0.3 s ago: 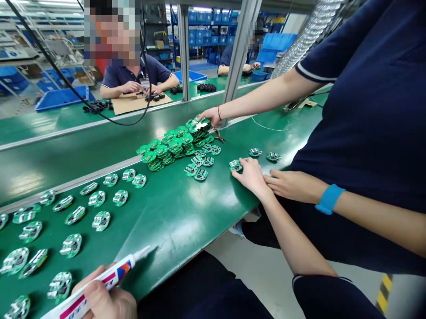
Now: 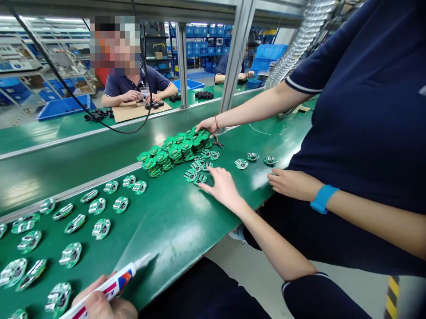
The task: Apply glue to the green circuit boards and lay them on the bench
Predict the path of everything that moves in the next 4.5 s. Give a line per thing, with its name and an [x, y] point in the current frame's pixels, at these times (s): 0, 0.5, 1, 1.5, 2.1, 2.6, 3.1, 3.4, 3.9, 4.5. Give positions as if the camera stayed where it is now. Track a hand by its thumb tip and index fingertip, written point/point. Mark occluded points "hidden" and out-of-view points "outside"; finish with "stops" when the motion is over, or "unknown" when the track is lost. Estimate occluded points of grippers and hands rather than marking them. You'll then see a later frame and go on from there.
white glue tube: [106, 291] [97, 305] [143, 260] [155, 258] [152, 257] [158, 251] [157, 250] [157, 250] [152, 247] [162, 247]
round green circuit board: [200, 180] [188, 222] [180, 238] [179, 240] [179, 240] [181, 240] stops
left hand: [104, 287]/[108, 286] [97, 288]/[107, 288] [143, 251]/[150, 245] [157, 250]/[161, 245] [153, 248]/[157, 244] [161, 245]/[164, 240] [161, 241]/[164, 237] [161, 241]/[165, 237] [155, 239]/[159, 234] [166, 240]/[170, 235]
right hand: [201, 182]/[206, 168] [193, 230]/[184, 205] [181, 248]/[177, 220] [180, 249]/[179, 215] [180, 249]/[178, 217] [180, 251]/[180, 216] [180, 250]/[181, 217] [180, 250]/[181, 216] [181, 250]/[182, 215] [181, 253]/[186, 212]

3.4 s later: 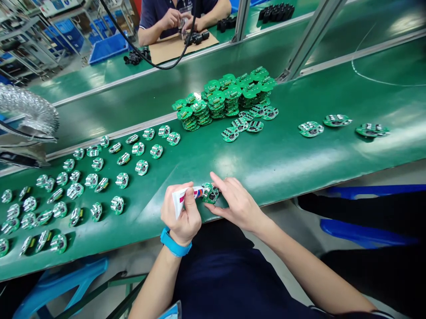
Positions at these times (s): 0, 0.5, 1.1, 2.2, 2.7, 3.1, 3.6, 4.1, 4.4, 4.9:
white glue tube: [186, 196] [181, 192] [190, 195] hidden hidden hidden [166, 206] [188, 194] [184, 191] [192, 198]
round green circuit board: [210, 192] [209, 193] [211, 194] [365, 90] [344, 98] stops
round green circuit board: [258, 111] [258, 111] [258, 111] [258, 111] [258, 111] [263, 108] [256, 167] [221, 182] [221, 182] [220, 187]
right hand: [206, 202]/[214, 171] [207, 202]/[215, 171] [207, 205]/[220, 169] [356, 95]/[401, 64] [273, 88]/[280, 58] [258, 116]/[262, 109] [254, 174]/[250, 159] [227, 192]/[226, 171] [221, 192]/[219, 176] [219, 196]/[219, 181]

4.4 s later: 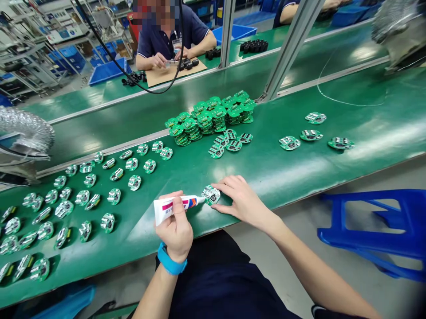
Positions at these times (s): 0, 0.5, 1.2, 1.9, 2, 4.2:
white glue tube: [174, 206] [182, 213] [174, 211] [175, 209] [173, 211] [162, 209]
round green circuit board: [211, 195] [210, 201] [212, 205] [211, 208] [211, 207] [283, 117]
left hand: [176, 198]/[182, 196] [185, 206]/[190, 203] [178, 203]/[182, 201] [178, 200]/[183, 198] [179, 202]/[184, 200] [156, 201]/[162, 205]
right hand: [212, 205]/[210, 189] [210, 209]/[209, 194] [212, 212]/[212, 196] [211, 215]/[211, 200] [211, 215]/[211, 200] [244, 144]/[240, 135]

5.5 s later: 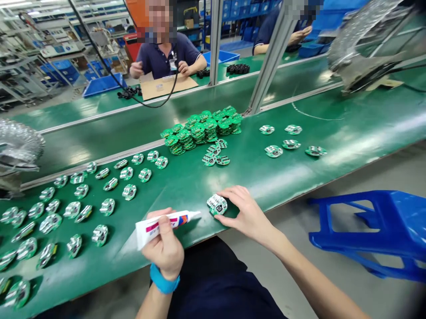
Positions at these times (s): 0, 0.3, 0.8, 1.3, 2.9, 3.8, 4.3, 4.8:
white glue tube: [163, 225] [170, 225] [171, 227] [162, 224] [167, 239] hidden hidden hidden
round green circuit board: [217, 205] [206, 211] [204, 213] [202, 215] [201, 221] [258, 136] [269, 115] [268, 120]
left hand: [163, 215]/[170, 214] [171, 217]/[177, 214] [172, 219]/[177, 215] [164, 216]/[170, 212] [173, 229]/[179, 223] unknown
right hand: [217, 211]/[216, 196] [209, 221]/[204, 202] [207, 224]/[201, 205] [206, 228]/[199, 207] [207, 234]/[197, 194] [253, 142]/[260, 123] [262, 114]/[266, 109] [236, 143]/[237, 135]

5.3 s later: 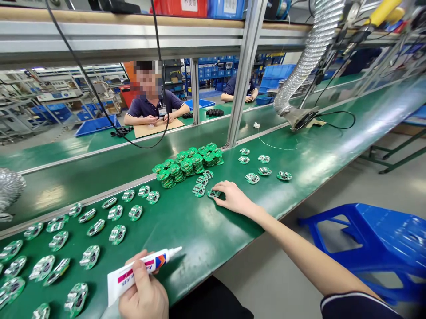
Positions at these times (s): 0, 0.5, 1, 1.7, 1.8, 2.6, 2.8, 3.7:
white glue tube: [140, 269] [141, 274] [144, 270] [157, 273] [158, 273] [156, 275] [153, 274] [152, 277]
round green circuit board: [214, 193] [215, 216] [206, 230] [193, 247] [192, 247] [190, 252] [190, 254] [189, 258]
left hand: [137, 257]/[144, 259] [137, 261]/[148, 260] [139, 260]/[150, 256] [157, 262]/[165, 257] [159, 262]/[165, 257] [158, 263]/[162, 259] [155, 264]/[159, 258] [154, 265]/[159, 259]
right hand: [215, 199]/[211, 193] [213, 225]/[215, 202] [205, 234]/[205, 221] [195, 254]/[186, 237] [195, 254]/[186, 237] [193, 257]/[188, 242] [193, 259]/[187, 243] [195, 262]/[185, 248]

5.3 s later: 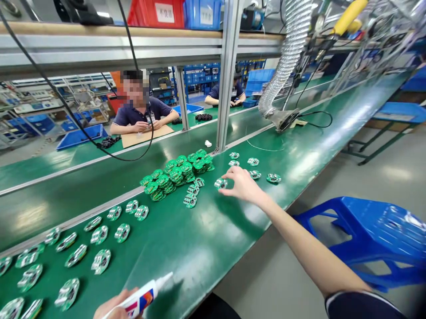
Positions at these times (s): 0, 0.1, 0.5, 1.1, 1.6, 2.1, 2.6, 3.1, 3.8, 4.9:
white glue tube: hidden hidden hidden [123, 306] [126, 312] [128, 308] [140, 299] [144, 302] [141, 300] [138, 304]
round green circuit board: [221, 183] [221, 173] [220, 158] stops
round green circuit board: [190, 201] [190, 201] [190, 201] [190, 201] [189, 223] [185, 245] [180, 272] [179, 274] [179, 278] [177, 274]
right hand: [220, 189]/[221, 179] [222, 179]/[223, 170] [219, 159]/[220, 153] [194, 199]/[197, 194] [193, 231]/[190, 217] [186, 254]/[185, 238] [178, 282]/[177, 264] [178, 279]/[176, 266] [180, 283]/[178, 271] [179, 279]/[176, 266]

